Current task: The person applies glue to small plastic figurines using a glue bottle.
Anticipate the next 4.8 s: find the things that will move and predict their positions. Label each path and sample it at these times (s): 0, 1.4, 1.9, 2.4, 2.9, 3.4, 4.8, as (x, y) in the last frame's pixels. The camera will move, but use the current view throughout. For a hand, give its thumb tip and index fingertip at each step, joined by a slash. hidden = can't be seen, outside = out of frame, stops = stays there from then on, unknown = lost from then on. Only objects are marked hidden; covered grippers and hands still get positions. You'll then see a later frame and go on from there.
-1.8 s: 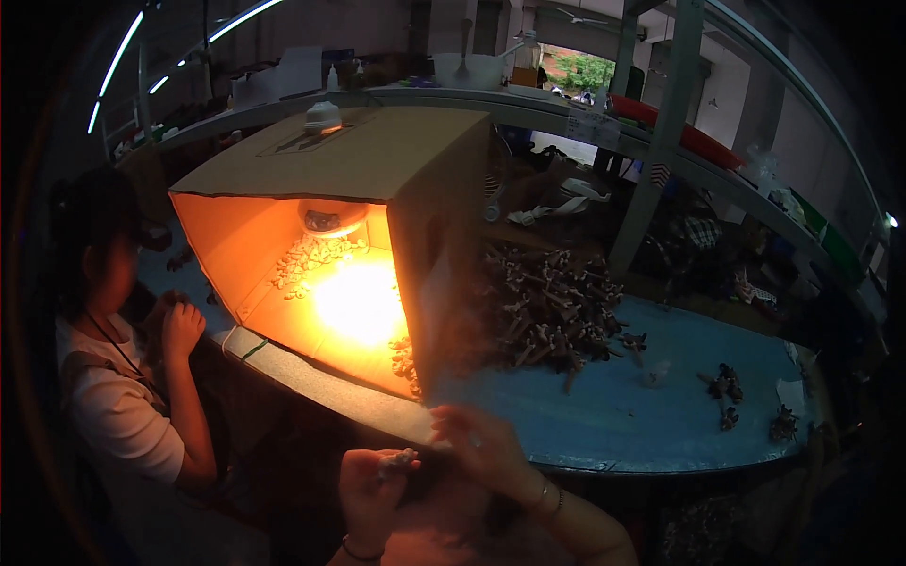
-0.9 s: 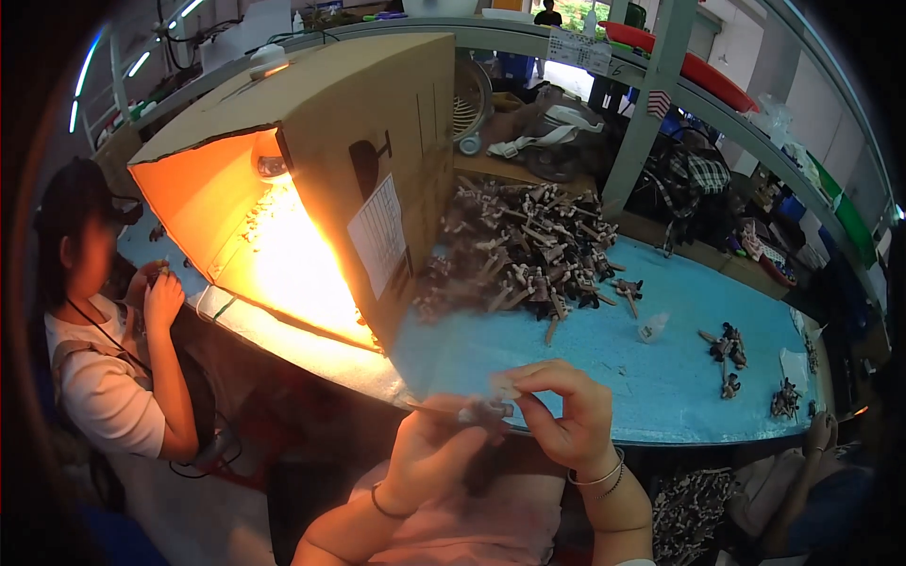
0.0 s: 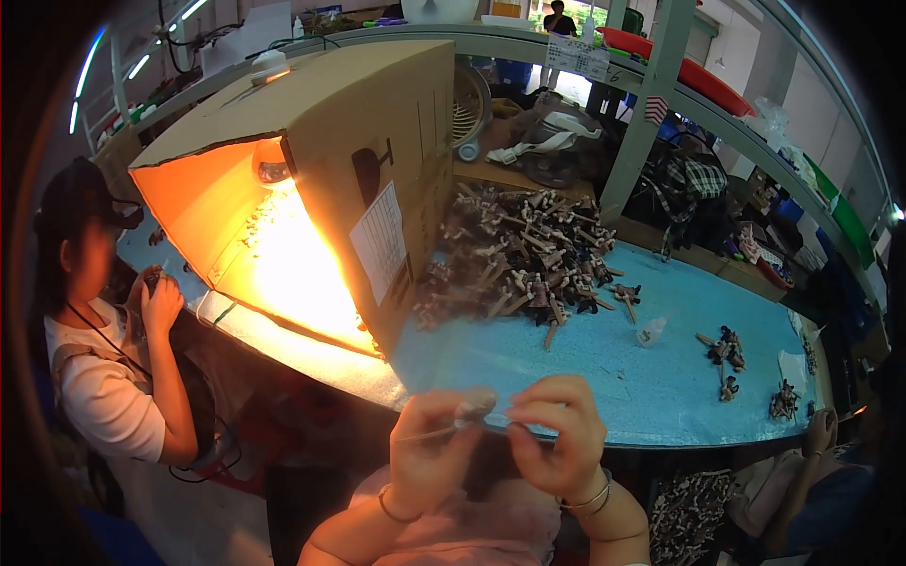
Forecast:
dark figurine with tan stick: (471, 413) (539, 423) (534, 436) (531, 438) (535, 431) (529, 441) (710, 363)
small beige plastic part: (481, 399) (541, 403) (529, 413) (524, 414) (531, 408) (532, 424) hidden
left hand: (479, 430)/(465, 406) (504, 428)/(511, 393) (510, 422)/(514, 407) (524, 454)/(507, 404) (539, 471)/(519, 397) (512, 468)/(534, 405) (540, 308)/(523, 284)
right hand: (508, 421)/(513, 400) (518, 456)/(554, 394) (516, 479)/(540, 405) (514, 472)/(531, 399) (520, 466)/(533, 398) (524, 476)/(533, 407) (658, 348)/(685, 327)

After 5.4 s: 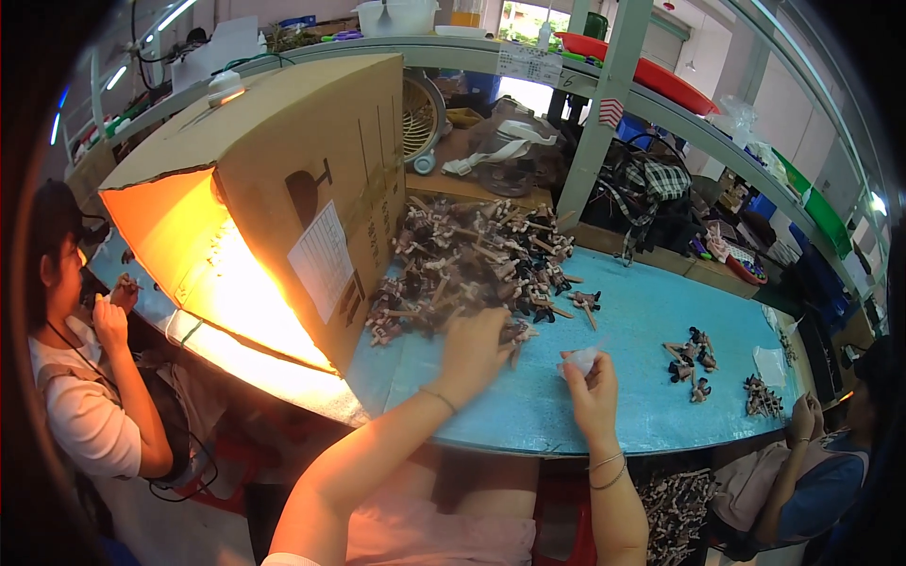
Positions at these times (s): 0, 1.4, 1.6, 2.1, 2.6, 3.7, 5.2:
white plastic glue bottle: (580, 364) (555, 449) (565, 466) (548, 473) (546, 475) (560, 495) (556, 492)
left hand: (507, 341)/(508, 323) (430, 431)/(411, 421) (423, 432)/(407, 425) (431, 437)/(411, 429) (437, 440)/(412, 431) (429, 443)/(412, 426) (429, 453)/(412, 432)
right hand: (569, 365)/(576, 355) (537, 507)/(585, 446) (536, 529)/(585, 467) (520, 531)/(567, 476) (518, 518)/(560, 474) (532, 535)/(573, 488) (526, 534)/(577, 479)

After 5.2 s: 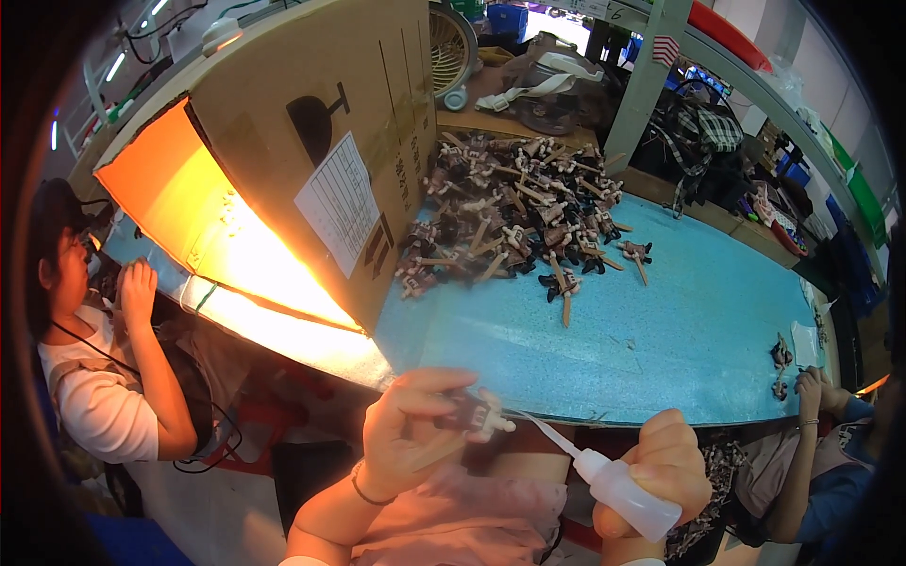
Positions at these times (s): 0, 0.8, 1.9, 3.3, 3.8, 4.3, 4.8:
white plastic glue bottle: (626, 494) (655, 325) hidden (648, 291) stops
dark figurine with tan stick: (477, 415) (441, 403) (286, 445) (438, 438) (450, 447) (424, 430) (432, 416)
small beige plastic part: hidden hidden hidden (442, 416) (449, 433) (427, 406) (429, 391)
left hand: (469, 428)/(451, 407) (451, 416)/(429, 396) (297, 457)/(275, 439) (427, 462)/(423, 434) (441, 462)/(434, 445) (432, 438)/(408, 425) (428, 419)/(410, 408)
right hand: (581, 534)/(640, 470) (661, 322)/(656, 313) (377, 278)/(378, 257) (464, 423)/(451, 406) (473, 446)/(465, 427) (450, 433)/(441, 420) (459, 412)/(453, 399)

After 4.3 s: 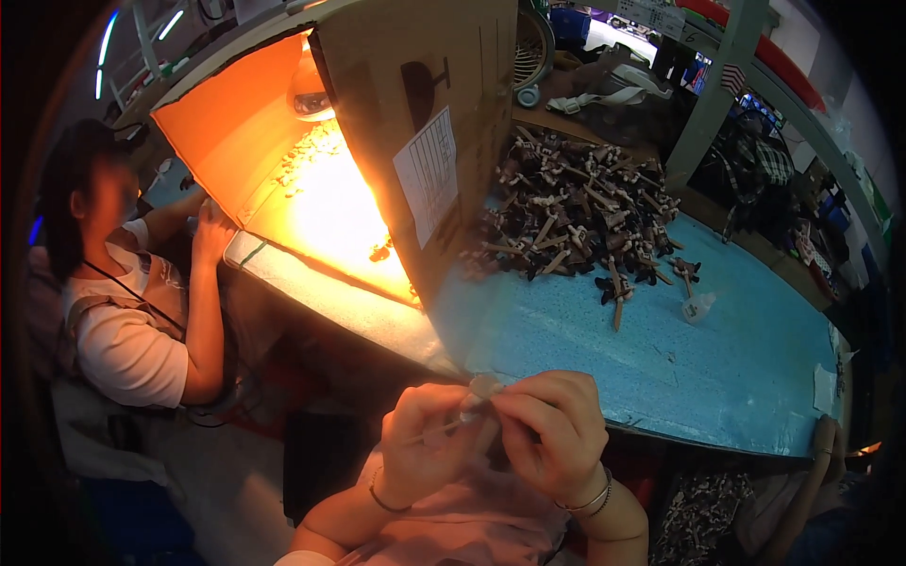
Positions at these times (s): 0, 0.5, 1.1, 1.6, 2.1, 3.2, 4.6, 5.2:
dark figurine with tan stick: (477, 410) (483, 396) (461, 390) (530, 403) (531, 398) (544, 399) (568, 442) (562, 450)
small beige plastic part: (484, 386) (487, 372) (516, 379) (541, 385) (543, 379) (550, 382) (565, 425) (553, 430)
left hand: (479, 421)/(460, 403) (478, 401)/(465, 387) (515, 402)/(503, 381) (515, 388)/(524, 368) (542, 430)/(527, 367) (542, 442)/(513, 369) (547, 469)/(564, 426) (542, 474)/(552, 432)
right hand: (503, 416)/(502, 400) (513, 397)/(513, 382) (511, 394)/(518, 367) (524, 458)/(545, 365) (519, 449)/(543, 361) (554, 431)/(553, 374) (543, 482)/(575, 429) (538, 484)/(568, 430)

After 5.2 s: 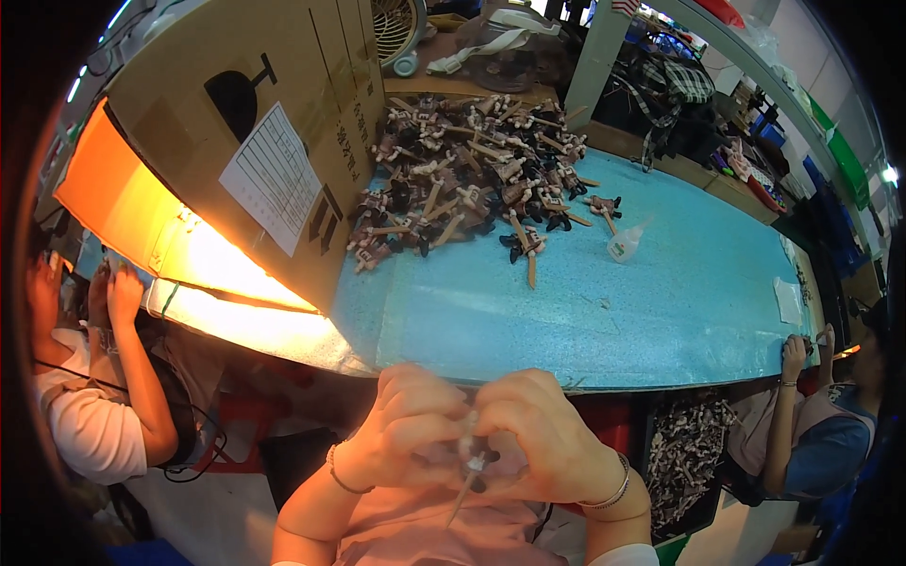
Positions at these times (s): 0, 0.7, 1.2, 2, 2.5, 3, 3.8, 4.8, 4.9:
white plastic glue bottle: (624, 245) (624, 245) (646, 259) (601, 457) (584, 460) (581, 465) (585, 474) stops
dark figurine with tan stick: (474, 447) (731, 310) stops
dark figurine with tan stick: (527, 245) (533, 242) (514, 260) (429, 380) (427, 384) (427, 385) (423, 385) (420, 391) (419, 393)
left hand: (479, 465)/(463, 426) (515, 272)/(512, 245) (508, 278)/(500, 252) (422, 393)/(403, 379) (415, 399)/(400, 388) (412, 397)/(400, 384) (410, 396)/(394, 379) (411, 410)/(394, 386) (411, 413)/(393, 388)
right hand: (472, 479)/(478, 423) (715, 301)/(740, 292) (623, 260)/(633, 249) (576, 518)/(630, 424) (541, 516)/(603, 447) (530, 516)/(589, 449) (538, 545)/(592, 456) (544, 549)/(604, 457) (547, 547)/(608, 454)

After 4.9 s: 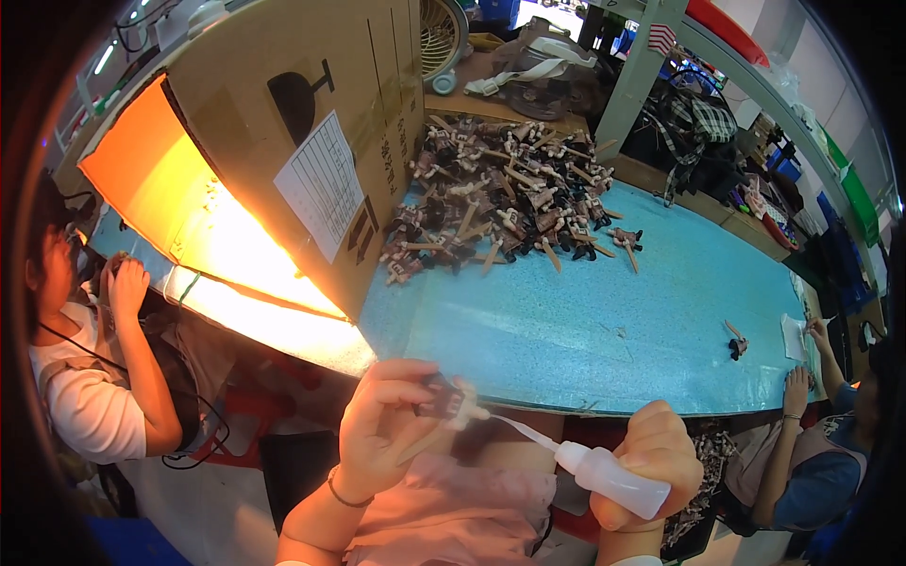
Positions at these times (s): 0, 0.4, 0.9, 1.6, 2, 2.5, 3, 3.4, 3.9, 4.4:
white plastic glue bottle: (613, 480) (625, 476) (624, 478) (622, 330) (607, 272) (596, 277) stops
dark figurine with tan stick: (453, 403) (457, 403) (458, 404) (408, 384) (367, 376) (248, 400) (255, 393) (250, 404) (449, 389) (484, 398)
small beige plastic part: hidden hidden hidden hidden hidden hidden hidden hidden (505, 350) (499, 370)
left hand: (439, 421)/(424, 397) (439, 421)/(427, 399) (441, 422)/(428, 399) (412, 402)/(397, 371) (363, 392)/(369, 358) (237, 407)/(249, 384) (257, 406)/(258, 385) (250, 407)/(255, 391) (447, 412)/(452, 373) (477, 419)/(494, 392)
right hand: (567, 549)/(626, 466) (562, 523)/(634, 457) (573, 546)/(633, 466) (626, 341)/(636, 334) (593, 280)/(608, 265) (318, 330)/(302, 311) (307, 246)/(316, 244) (285, 346)/(284, 334) (497, 359)/(494, 334) (524, 375)/(516, 367)

